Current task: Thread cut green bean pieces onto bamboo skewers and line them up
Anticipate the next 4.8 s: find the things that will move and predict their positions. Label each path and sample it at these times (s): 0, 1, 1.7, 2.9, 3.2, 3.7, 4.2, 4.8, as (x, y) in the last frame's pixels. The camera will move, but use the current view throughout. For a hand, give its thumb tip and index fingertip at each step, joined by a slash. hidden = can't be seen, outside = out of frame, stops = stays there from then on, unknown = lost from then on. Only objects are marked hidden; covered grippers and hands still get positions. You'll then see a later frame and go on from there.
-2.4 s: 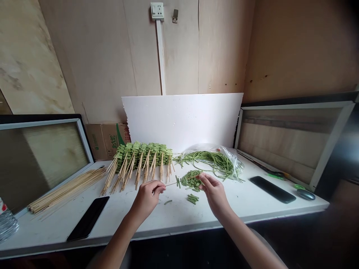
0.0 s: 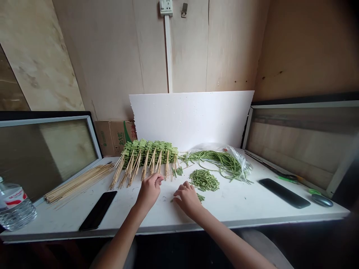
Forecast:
bamboo skewer with green bean pieces: (174, 173) (181, 178) (182, 179) (185, 184) (185, 184) (181, 178) (182, 180) (185, 178)
cut green bean piece: (173, 200) (204, 172) (203, 175) (199, 180) (196, 182) hidden hidden hidden
cut green bean piece: hidden hidden hidden hidden hidden hidden (197, 195) (210, 170)
left hand: (159, 178)/(163, 181) (165, 181)/(169, 185) (165, 183)/(169, 187) (170, 186)/(173, 193) (170, 187)/(173, 192) (167, 182)/(169, 187) (169, 183)/(170, 188) (171, 183)/(173, 187)
right hand: (176, 198)/(174, 198) (206, 172)/(202, 171) (205, 174)/(202, 175) (199, 178)/(199, 180) (196, 181)/(196, 186) (197, 190)/(199, 190) (197, 193)/(199, 194) (212, 171)/(208, 169)

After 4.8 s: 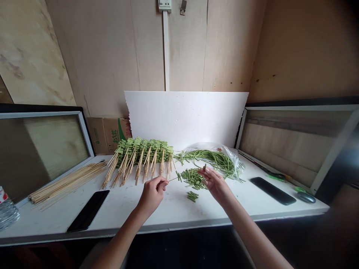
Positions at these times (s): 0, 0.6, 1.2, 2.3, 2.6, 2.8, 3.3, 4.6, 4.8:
cut green bean piece: (204, 169) (202, 171) (201, 173) (197, 177) (194, 179) hidden hidden hidden hidden
cut green bean piece: hidden hidden hidden hidden hidden hidden (194, 195) (201, 173) (201, 173)
right hand: (206, 170)/(203, 168) (204, 171)/(201, 171) (202, 174)/(201, 173) (198, 177)/(197, 177) (192, 180)/(192, 181) (194, 180)/(191, 179) (195, 194)/(196, 197) (202, 172)/(200, 172) (203, 172)/(200, 173)

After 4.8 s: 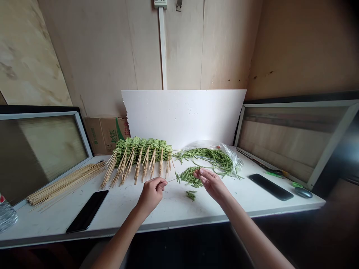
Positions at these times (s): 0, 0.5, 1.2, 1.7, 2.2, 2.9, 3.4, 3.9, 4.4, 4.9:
cut green bean piece: (199, 171) (197, 174) (195, 175) (193, 178) hidden hidden hidden hidden hidden hidden
cut green bean piece: hidden hidden hidden hidden hidden (200, 171) (200, 171) (199, 172) (197, 174) (192, 174)
right hand: (201, 170)/(198, 170) (198, 172)/(196, 173) (196, 173)/(194, 175) (193, 176)/(192, 177) (192, 185)/(193, 185) (202, 171)/(199, 172) (201, 170)/(197, 171) (200, 170)/(197, 172) (198, 172)/(196, 173) (193, 174)/(190, 172)

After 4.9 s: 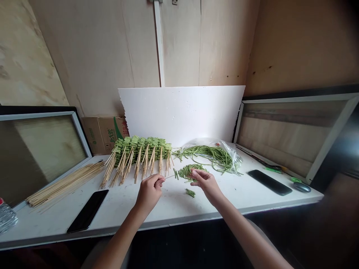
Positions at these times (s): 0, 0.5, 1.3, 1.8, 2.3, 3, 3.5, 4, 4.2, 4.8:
cut green bean piece: hidden (189, 192) (198, 168) (199, 169) (198, 171) (195, 173) (191, 176) hidden hidden hidden
cut green bean piece: hidden hidden hidden hidden hidden hidden hidden (192, 190) (191, 191) (198, 171)
right hand: (193, 172)/(189, 170) (190, 194)/(190, 195) (201, 168)/(197, 169) (200, 168)/(197, 169) (199, 170)/(197, 171) (196, 171)/(194, 173) (191, 176)/(190, 174) (193, 192)/(194, 195) (193, 191)/(193, 193) (200, 167)/(195, 171)

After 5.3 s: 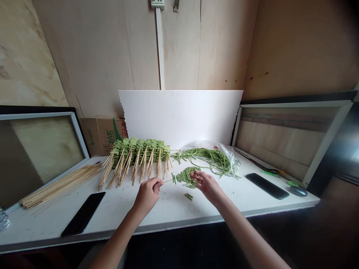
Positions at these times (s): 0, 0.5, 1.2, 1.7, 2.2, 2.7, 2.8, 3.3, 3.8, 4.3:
cut green bean piece: (190, 195) (190, 195) (190, 195) (190, 195) (190, 194) (196, 171) (196, 172) (195, 174) (195, 175) (192, 177)
right hand: (196, 171)/(193, 173) (196, 171)/(193, 173) (194, 174)/(192, 175) (189, 176)/(185, 177) (189, 191)/(191, 194) (198, 170)/(195, 171) (198, 170)/(195, 172) (197, 171)/(195, 173) (195, 174)/(194, 175) (192, 176)/(191, 176)

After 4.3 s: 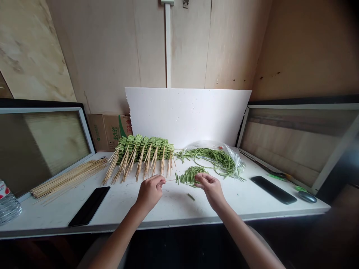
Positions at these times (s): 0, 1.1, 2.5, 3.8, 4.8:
bamboo skewer with green bean pieces: (178, 179) (177, 175) (179, 178) (183, 174) (147, 139)
cut green bean piece: (191, 197) (191, 193) (200, 175) (200, 173) hidden
left hand: (159, 182)/(165, 185) (159, 178)/(164, 183) (160, 182)/(166, 184) (164, 179)/(167, 182) (133, 159)/(135, 158)
right hand: (197, 175)/(195, 176) (193, 191)/(193, 194) (201, 173)/(199, 174) (199, 173)/(199, 172) (196, 195)/(192, 192)

